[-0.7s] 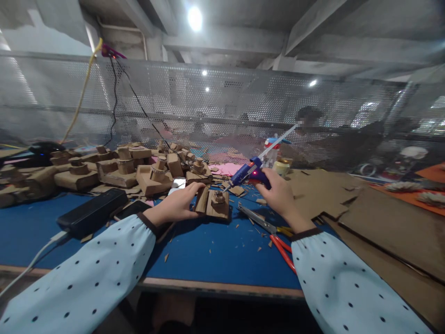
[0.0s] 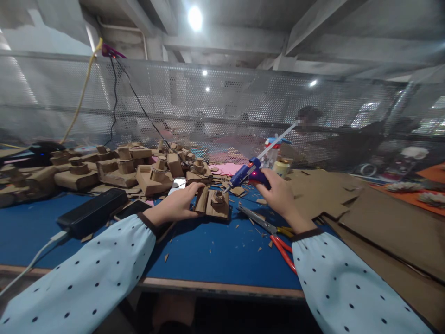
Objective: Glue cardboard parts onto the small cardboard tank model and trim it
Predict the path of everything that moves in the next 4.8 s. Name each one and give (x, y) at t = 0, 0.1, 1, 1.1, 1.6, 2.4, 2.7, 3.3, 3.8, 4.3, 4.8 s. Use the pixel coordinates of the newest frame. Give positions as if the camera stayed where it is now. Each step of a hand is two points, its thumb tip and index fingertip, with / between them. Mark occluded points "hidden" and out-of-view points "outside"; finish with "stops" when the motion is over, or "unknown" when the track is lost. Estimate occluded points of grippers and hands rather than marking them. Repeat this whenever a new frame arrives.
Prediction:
small cardboard tank model: (213, 203) (213, 203) (213, 203) (213, 203) (214, 203) (215, 203) (214, 203) (214, 203) (214, 203) (216, 218) (216, 218)
blue hot glue gun: (249, 173) (249, 173) (249, 172) (249, 172) (249, 172) (249, 172) (249, 172) (249, 172) (249, 172) (244, 190) (243, 193)
left hand: (202, 215)/(207, 188) (202, 214)/(206, 188) (202, 214)/(207, 188) (202, 214)/(207, 188) (201, 213)/(210, 186) (201, 213)/(210, 186) (200, 212)/(209, 186) (201, 213)/(210, 186) (201, 213)/(209, 186) (194, 223)/(208, 193) (192, 195)/(195, 190)
right hand: (255, 181)/(253, 172) (255, 181)/(253, 172) (254, 180)/(253, 172) (254, 180)/(253, 172) (255, 180)/(254, 170) (255, 182)/(254, 171) (255, 180)/(254, 171) (255, 179)/(254, 170) (255, 180)/(255, 170) (243, 197)/(249, 196) (250, 193)/(252, 182)

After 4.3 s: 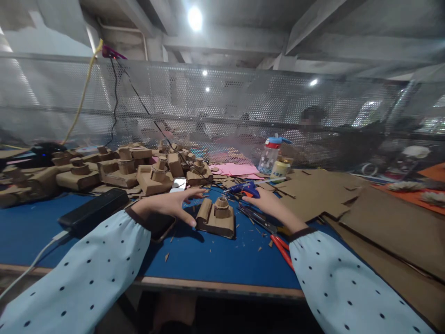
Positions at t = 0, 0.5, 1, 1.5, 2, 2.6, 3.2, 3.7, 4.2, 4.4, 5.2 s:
small flat cardboard piece: hidden hidden (194, 189) (218, 186) (229, 191) (239, 199) (238, 206) (239, 206) (232, 197) (230, 194) (228, 190)
left hand: (195, 223)/(208, 193) (192, 195)/(195, 190) (194, 186)/(197, 187) (210, 195)/(206, 202) (219, 214)/(220, 185) (215, 232)/(221, 194) (216, 231)/(223, 192) (217, 232)/(224, 193) (217, 230)/(222, 190) (219, 229)/(219, 192) (222, 223)/(215, 196)
right hand: (243, 197)/(250, 196) (250, 193)/(253, 182) (252, 184)/(253, 178) (234, 195)/(226, 187) (238, 187)/(237, 187) (241, 189)/(243, 186) (236, 193)/(241, 192) (234, 195)/(239, 194) (243, 202)/(230, 195) (238, 204)/(224, 195) (236, 208)/(221, 191)

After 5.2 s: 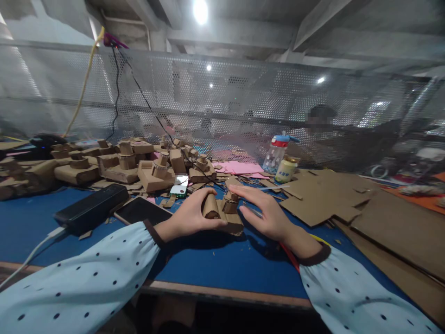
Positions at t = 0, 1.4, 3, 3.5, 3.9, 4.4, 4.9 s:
small cardboard tank model: (223, 212) (225, 198) (202, 181) (194, 167) (197, 169) (204, 176) (204, 178)
scissors with red and yellow handles: (289, 252) hidden (322, 198) (276, 202) (247, 205) (243, 210) (243, 209)
small flat cardboard piece: (233, 189) (226, 192) (197, 169) hidden hidden hidden hidden
left hand: (226, 223)/(219, 195) (209, 223)/(216, 171) (201, 182)/(200, 180) (194, 175)/(190, 169) (196, 180)/(192, 170) (200, 188)/(200, 175) (202, 187)/(202, 180)
right hand: (241, 208)/(226, 190) (236, 212)/(238, 177) (338, 215)/(323, 203) unknown

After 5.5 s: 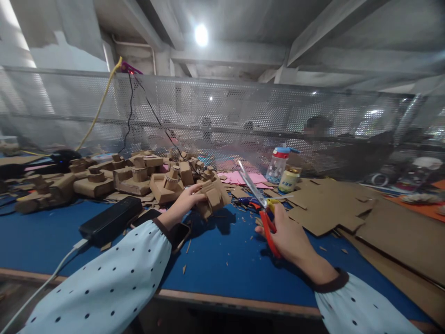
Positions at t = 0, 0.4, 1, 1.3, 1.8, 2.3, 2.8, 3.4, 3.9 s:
small cardboard tank model: (212, 197) (203, 188) (206, 191) (207, 192) (210, 194) (207, 193) (204, 187) (207, 195) (207, 196)
scissors with red and yellow handles: (264, 207) (253, 216) (248, 224) (248, 224) (248, 223) (254, 220) (247, 223) (246, 227) (246, 227)
left hand: (208, 196)/(208, 189) (200, 187)/(199, 179) (200, 192)/(204, 177) (203, 192)/(202, 177) (206, 189)/(201, 178) (206, 187)/(199, 176) (207, 187)/(199, 170) (211, 195)/(208, 176) (211, 194)/(207, 176)
right hand: (256, 221)/(266, 215) (252, 230)/(263, 224) (247, 238)/(257, 231) (247, 239)/(260, 237) (245, 238)/(259, 236) (251, 232)/(261, 230) (251, 236)/(259, 226) (248, 244)/(256, 229) (248, 244)/(257, 233)

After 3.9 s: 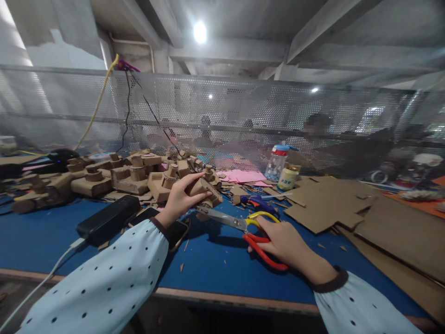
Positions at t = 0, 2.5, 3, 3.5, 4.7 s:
small cardboard tank model: (205, 194) (200, 214) (201, 215) (205, 205) (208, 213)
scissors with red and yellow handles: (245, 225) (253, 210) (254, 211) (260, 206) (254, 210)
left hand: (209, 193)/(205, 175) (204, 196)/(202, 201) (204, 196)/(202, 201) (206, 191)/(204, 196) (213, 197)/(212, 202)
right hand: (246, 242)/(256, 231) (258, 220)/(266, 213) (265, 223)/(269, 217) (256, 219)/(271, 213) (263, 223)/(271, 217)

